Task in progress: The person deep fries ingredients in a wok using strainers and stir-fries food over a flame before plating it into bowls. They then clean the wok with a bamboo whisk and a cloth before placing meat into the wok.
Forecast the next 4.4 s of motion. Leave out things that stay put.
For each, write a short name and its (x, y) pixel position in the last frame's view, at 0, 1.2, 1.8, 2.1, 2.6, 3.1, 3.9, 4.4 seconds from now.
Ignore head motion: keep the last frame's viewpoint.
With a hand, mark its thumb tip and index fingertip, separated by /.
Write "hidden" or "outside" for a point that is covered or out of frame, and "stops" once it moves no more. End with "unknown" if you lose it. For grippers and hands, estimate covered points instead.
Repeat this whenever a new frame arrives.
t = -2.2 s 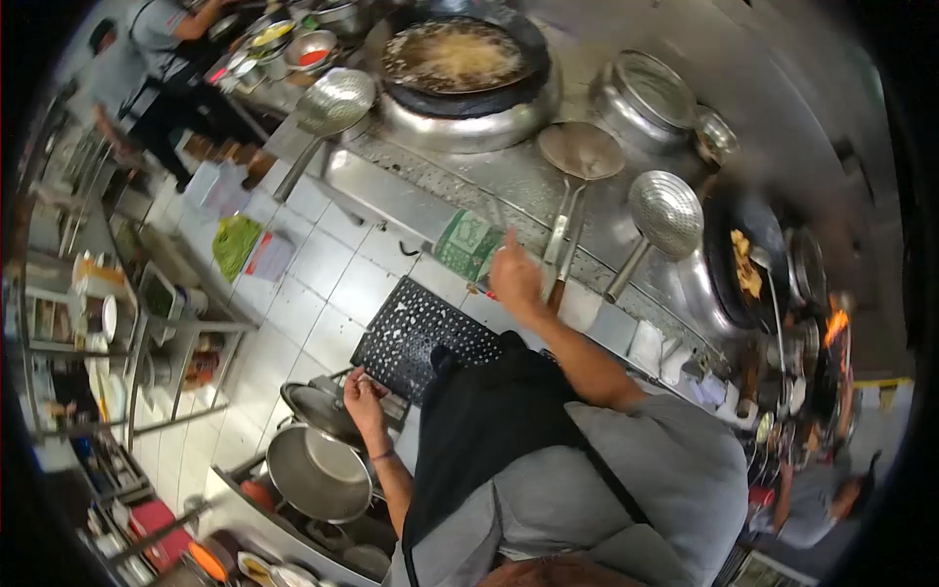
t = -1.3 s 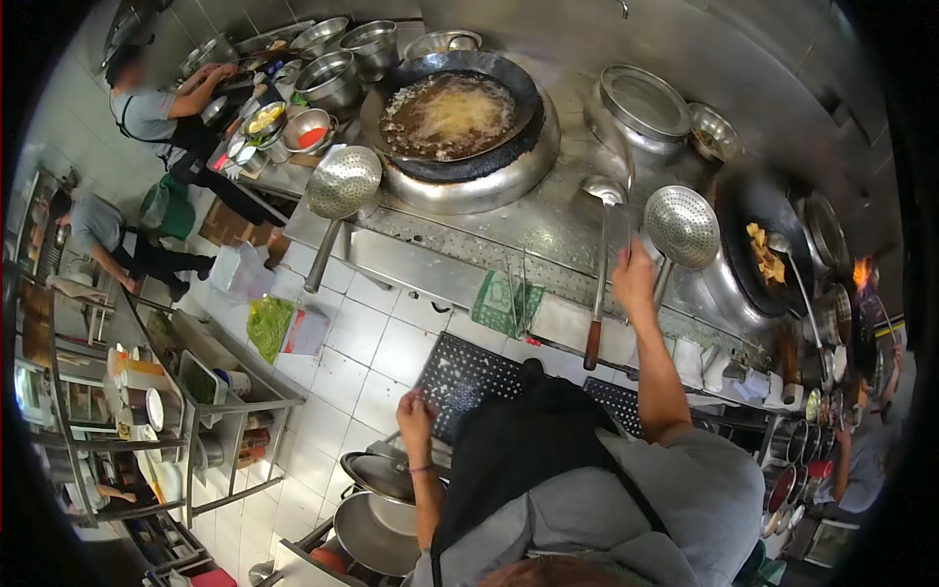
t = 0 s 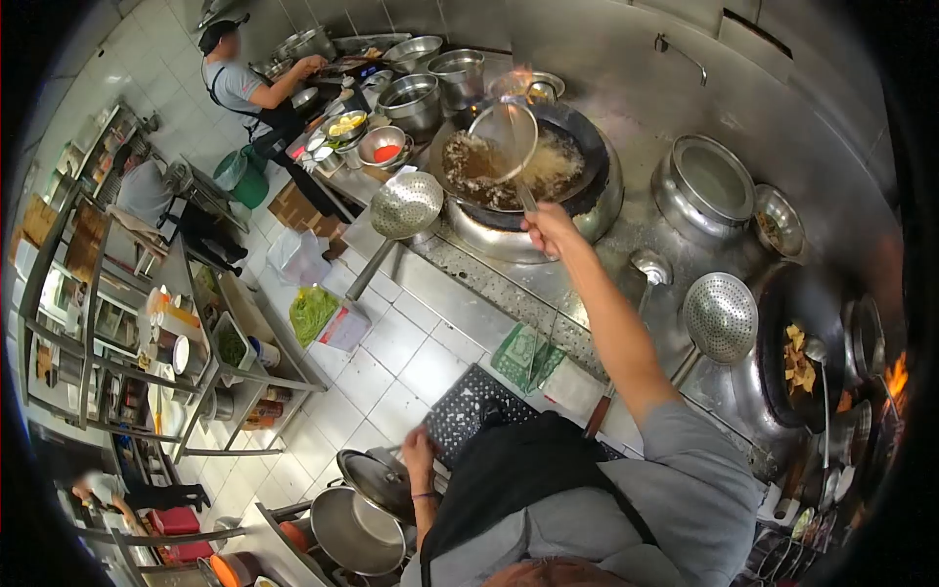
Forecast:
round wire mesh strainer: (502, 141) (666, 95) (793, 177) (618, 113) (517, 165) (489, 158) (540, 132) (561, 138)
left hand: (421, 431)/(425, 426) (418, 420)/(422, 422) (430, 457)/(421, 452) (430, 427)/(434, 428) (430, 447)/(432, 451) (426, 439)/(425, 443) (441, 454)/(434, 456) (437, 460)/(434, 462)
right hand: (529, 217)/(527, 221) (673, 212)/(674, 216) (766, 260)/(766, 258) (650, 229)/(649, 234) (547, 225)/(549, 228) (531, 219)/(530, 221) (574, 214)/(579, 211) (571, 217)/(570, 221)

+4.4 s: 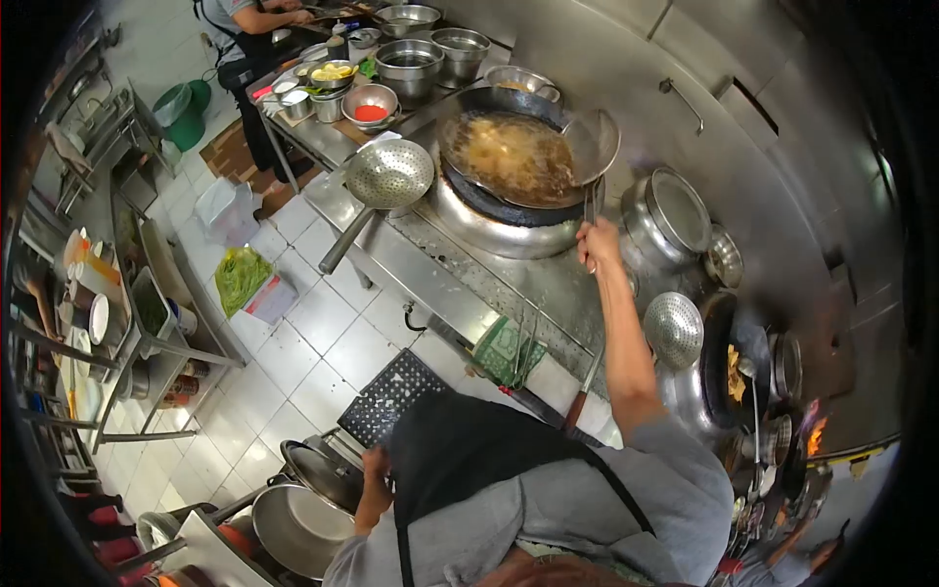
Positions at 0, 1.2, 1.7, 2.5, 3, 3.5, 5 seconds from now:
round wire mesh strainer: (585, 148) (565, 136) (561, 99) (702, 204) (783, 230) (710, 229) hidden
left hand: (389, 453)/(385, 454) (390, 449)/(385, 449) (380, 445)/(375, 439) (370, 415)/(369, 417) (403, 466)/(404, 464) (444, 526)/(442, 527) outside
right hand: (584, 224)/(584, 227) (591, 219)/(589, 216) (582, 227)/(575, 222) (693, 255)/(691, 250) (754, 286)/(760, 282) (693, 275)/(704, 262) (518, 382)/(515, 364)

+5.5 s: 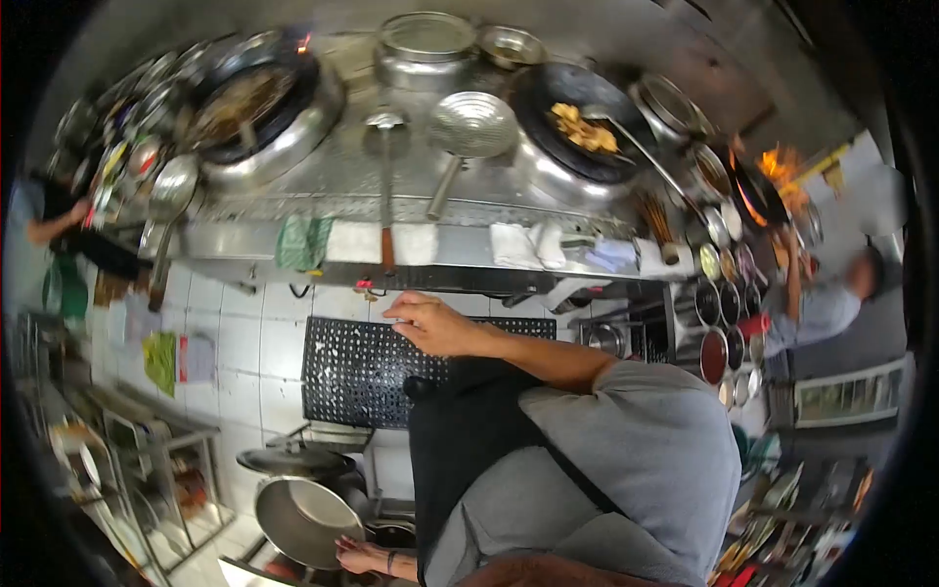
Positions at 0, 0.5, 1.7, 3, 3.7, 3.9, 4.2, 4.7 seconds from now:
long steel ladle with wooden handle: (596, 114) (596, 114) (604, 93) (611, 110) (632, 147) (631, 149) (620, 117) (632, 132)
left hand: (340, 538)/(338, 544) (478, 316)/(476, 315) (657, 279)/(646, 284) (635, 185)/(622, 192) (630, 158)/(617, 166) (646, 165)/(632, 172) (629, 182)/(614, 188) (607, 181)/(599, 155)
right hand: (398, 328)/(385, 314) (679, 187)/(679, 181) (647, 166)/(642, 160) (681, 200)/(679, 182) (693, 239)/(694, 218) (701, 229)/(698, 207) (675, 197)/(675, 180) (648, 227)/(658, 211)

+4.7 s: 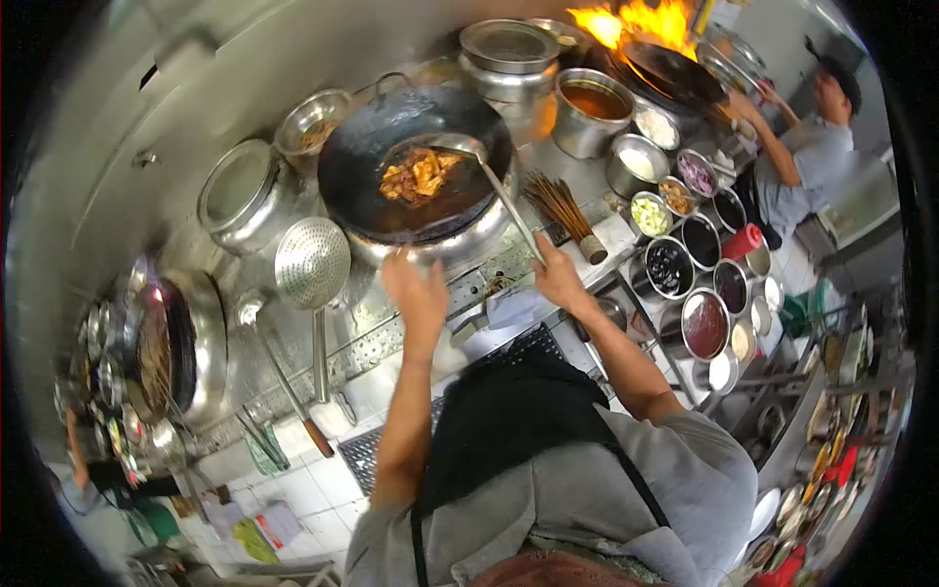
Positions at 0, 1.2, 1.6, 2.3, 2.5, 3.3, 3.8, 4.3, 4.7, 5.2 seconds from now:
black stir-fry wok: (415, 163) (415, 163) (415, 163) (414, 165) (413, 166) (424, 169) (458, 171) (504, 224) (606, 296) (673, 465)
long steel ladle with wooden handle: (458, 147) (502, 123) (444, 114) (455, 171) (457, 187) (465, 114) (457, 153) (552, 271) (660, 381) (718, 542)
small white cloth: (448, 357) (417, 317) (394, 281) (427, 228) (430, 228) (419, 240) (462, 273) (453, 348) (499, 373) (595, 511)
left hand: (440, 266)/(410, 248) (405, 318)/(399, 290) (370, 261)/(397, 258) (419, 203)/(424, 210) (428, 214)/(429, 214) (419, 221)/(424, 226) (462, 260)/(461, 266) (452, 325)/(459, 328) (516, 358)/(515, 366) (594, 492)/(588, 496)
right hand: (535, 261)/(537, 231) (484, 221)/(497, 203) (471, 189)/(476, 184) (610, 259)/(584, 221) (586, 262)/(567, 233) (517, 186)/(519, 194) (506, 211)/(512, 225) (553, 355)/(543, 365) (599, 459)/(597, 464) (636, 586)/(635, 585)

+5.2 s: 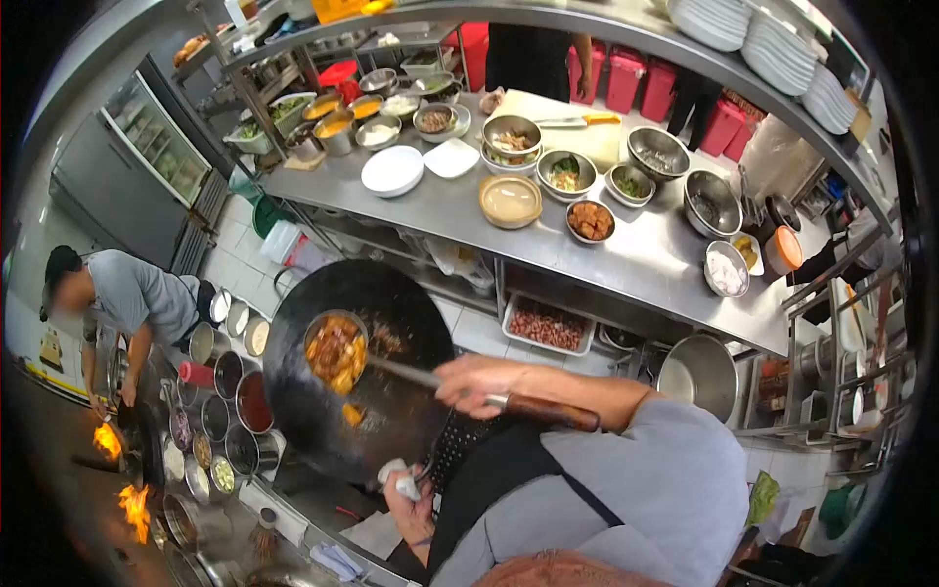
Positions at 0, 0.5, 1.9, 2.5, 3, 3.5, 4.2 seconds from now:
black stir-fry wok: (361, 371) (440, 326) (431, 356) (444, 374) (450, 369) (428, 366) (289, 504)
long steel ladle with wooden handle: (336, 348) (487, 183) (419, 302) (424, 398) (476, 216) (513, 174) (284, 523)
small white cloth: (401, 480) (451, 426) (435, 450) (445, 449) (444, 450) (436, 462) outside
left hand: (401, 470)/(407, 473) (455, 415)/(455, 416) (437, 438)/(437, 442) (445, 434)/(447, 439) (449, 440)/(446, 447) (438, 450)/(439, 454) (362, 586)/(370, 586)
right hand: (440, 395)/(445, 389) (570, 261)/(563, 256) (513, 350)/(500, 330) (518, 424)/(515, 423) (560, 322)/(551, 297) (577, 258)/(576, 234) (423, 501)/(415, 489)

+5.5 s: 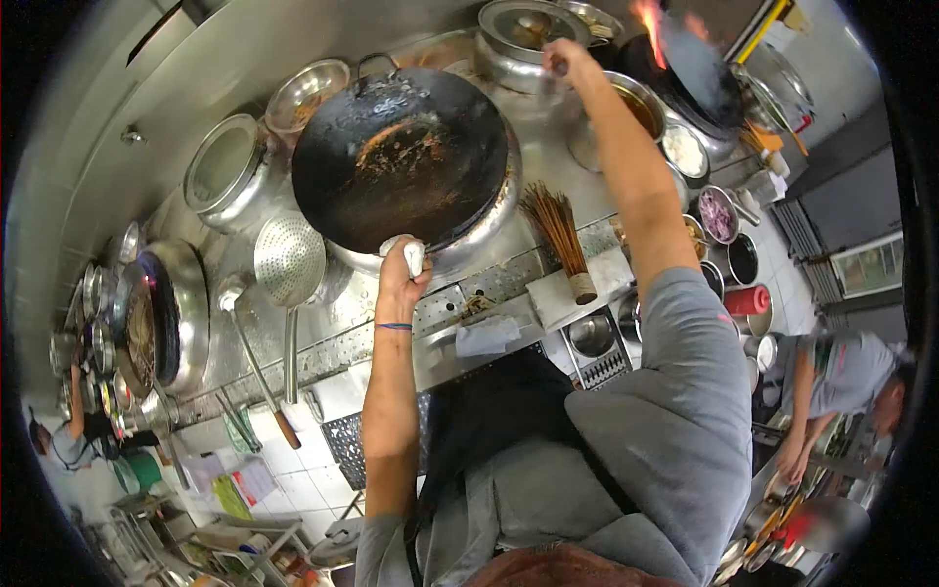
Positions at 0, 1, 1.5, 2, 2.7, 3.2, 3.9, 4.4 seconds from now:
long steel ladle with wooden handle: (528, 26) (425, 70) (518, 36) (474, 12) (366, 192) (309, 278) (353, 251) (342, 215)
small white cloth: (411, 257) (408, 256) (369, 358) (379, 360) (372, 373) stops
bamboo whisk brush: (559, 241) (559, 241) (559, 241) (559, 241) (556, 246) (555, 122) (410, 145) (392, 163)
left hand: (411, 236)/(413, 243) (405, 231)/(415, 248) (382, 362)/(359, 344) (389, 371)/(354, 351) (422, 208)/(453, 220) (331, 303)/(340, 302) (383, 271)/(389, 280) (368, 269)/(375, 275)
right hand: (544, 52)/(543, 54) (558, 130)/(559, 121) (568, 37)/(567, 39) (586, 4)/(559, 17) (542, 248)/(561, 224) (578, 187)/(573, 179) (437, 155)/(421, 135) (422, 185)/(412, 154)

